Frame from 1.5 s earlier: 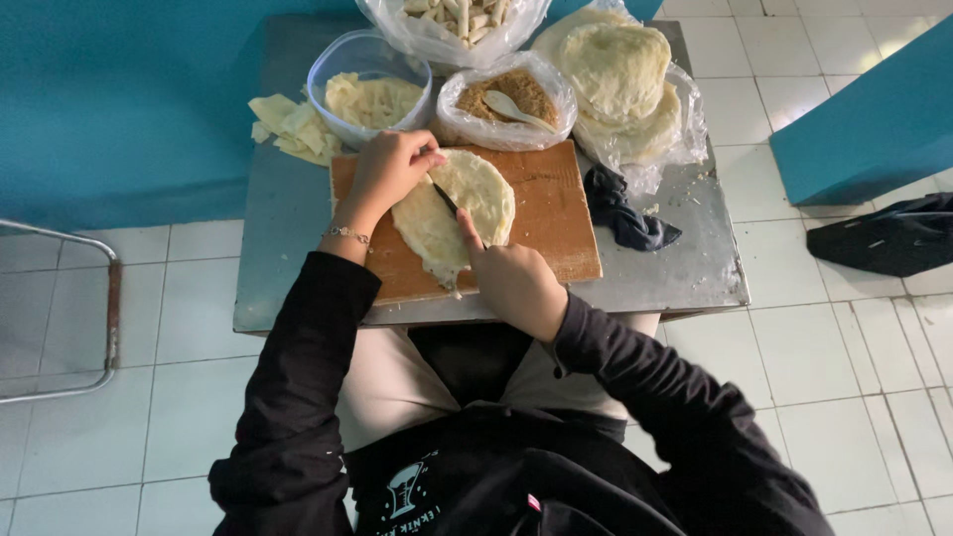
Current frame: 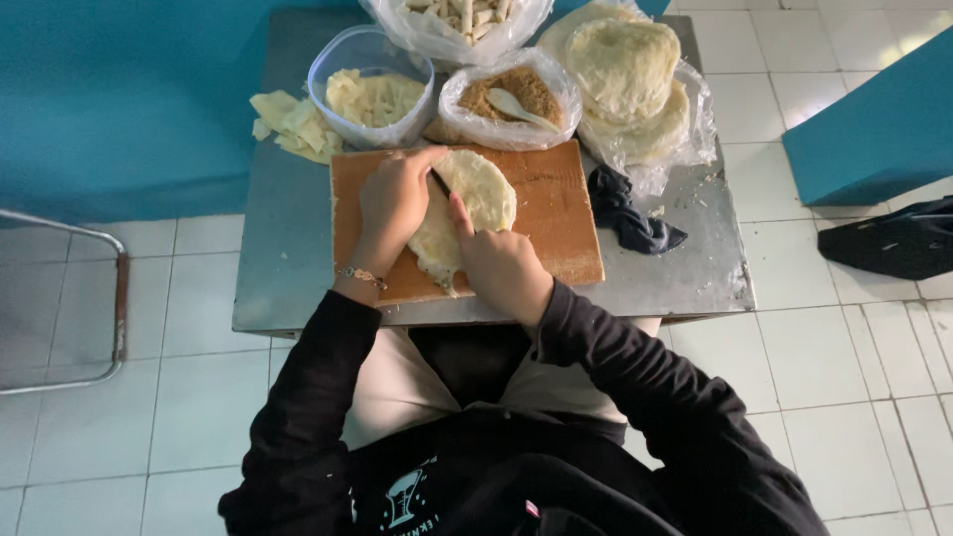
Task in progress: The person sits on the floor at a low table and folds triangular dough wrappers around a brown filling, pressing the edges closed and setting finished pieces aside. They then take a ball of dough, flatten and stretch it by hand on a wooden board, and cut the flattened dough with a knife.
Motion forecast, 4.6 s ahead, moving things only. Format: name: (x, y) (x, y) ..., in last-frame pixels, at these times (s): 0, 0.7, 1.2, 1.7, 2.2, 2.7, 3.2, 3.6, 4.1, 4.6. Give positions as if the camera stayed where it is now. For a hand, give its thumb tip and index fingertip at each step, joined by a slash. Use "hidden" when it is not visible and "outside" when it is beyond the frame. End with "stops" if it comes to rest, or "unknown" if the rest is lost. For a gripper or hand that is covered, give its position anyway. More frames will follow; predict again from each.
small dark-bladed knife: (447, 192) (477, 214) (508, 243) (502, 250) (516, 278) (526, 304) (486, 314) (477, 327) (478, 335) (493, 357)
flattened oval dough sheet: (459, 213) (459, 213) (459, 213) (459, 213) (512, 272) (518, 295) (482, 319) stops
left hand: (427, 165)/(440, 148) (441, 184)/(467, 161) (477, 217)/(506, 202) (476, 228)/(506, 211) (490, 257)/(481, 255) (496, 286)/(480, 264) (471, 313)/(486, 291) (465, 324)/(475, 299) stops
right hand: (462, 276)/(460, 196) (509, 276)/(494, 218) (518, 310)/(526, 252) (513, 328)/(516, 259) (523, 353)/(529, 282) (553, 354)/(542, 305) (512, 360)/(496, 316) (494, 381)/(491, 334) (507, 378)/(493, 340) (532, 404)/(508, 367)

